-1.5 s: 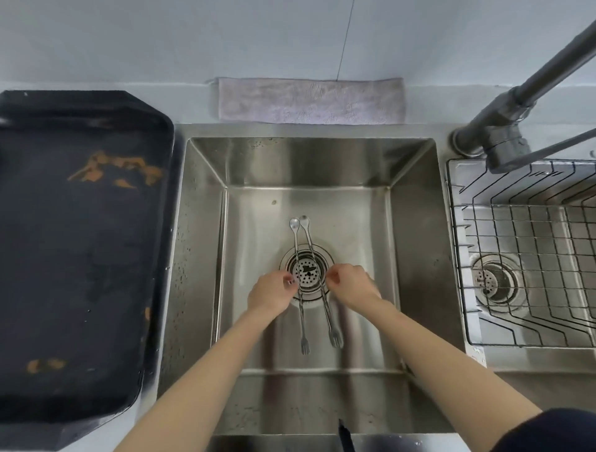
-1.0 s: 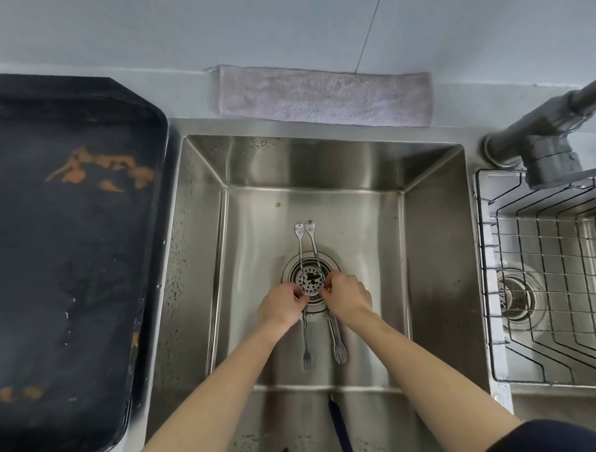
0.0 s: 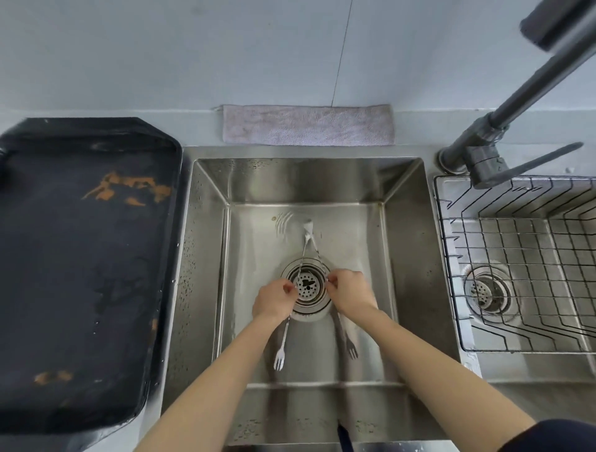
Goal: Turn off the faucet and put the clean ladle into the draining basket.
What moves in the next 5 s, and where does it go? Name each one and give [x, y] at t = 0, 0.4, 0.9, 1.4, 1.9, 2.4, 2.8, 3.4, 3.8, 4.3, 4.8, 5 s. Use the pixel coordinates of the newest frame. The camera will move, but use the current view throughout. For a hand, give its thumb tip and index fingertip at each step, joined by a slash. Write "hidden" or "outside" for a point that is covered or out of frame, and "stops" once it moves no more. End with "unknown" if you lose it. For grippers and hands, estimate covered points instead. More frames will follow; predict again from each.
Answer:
twisted metal bar spoon with fork end: [293, 296] [302, 270] [345, 258] [434, 261] [530, 275] [513, 247] [495, 241] [485, 244] [486, 246] [514, 238] [566, 236] [583, 237]
twisted metal bar spoon with fork end: [331, 289] [349, 266] [424, 251] outside outside outside [552, 268] [520, 270] [520, 271] [537, 276] stops
left hand: [292, 285]/[295, 286] [302, 269]/[301, 268] [347, 257]/[344, 254] [437, 258]/[431, 253] [532, 264]/[529, 263] [515, 243]/[504, 239] [499, 238]/[486, 236] [484, 241]/[478, 237] [486, 242]/[479, 239] [511, 238]/[502, 232] [568, 229]/[569, 219] [584, 232]/outside
right hand: [330, 277]/[328, 278] [349, 265]/[346, 265] [419, 255]/[407, 252] outside/[587, 230] outside outside [563, 263]/[541, 260] [534, 265]/[517, 260] [534, 267]/[517, 260] [539, 250]/[525, 248] [555, 249]/[543, 241] [571, 252]/[562, 240]

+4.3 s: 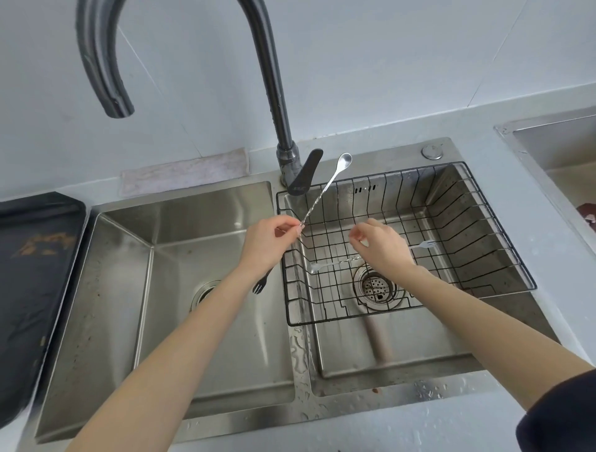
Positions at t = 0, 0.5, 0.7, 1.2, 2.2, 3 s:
twisted metal bar spoon with fork end: [302, 225] [304, 213] [309, 211] [380, 227] [393, 279] [392, 280]
left hand: [299, 225]/[301, 223] [306, 208]/[306, 201] [312, 208]/[312, 203] [302, 242]/[295, 220] [311, 261]/[295, 234] [312, 262]/[297, 235]
right hand: [352, 233]/[351, 234] [304, 225]/[308, 221] [314, 225]/[317, 218] [380, 228]/[374, 225] [401, 269]/[396, 271] [397, 275]/[393, 277]

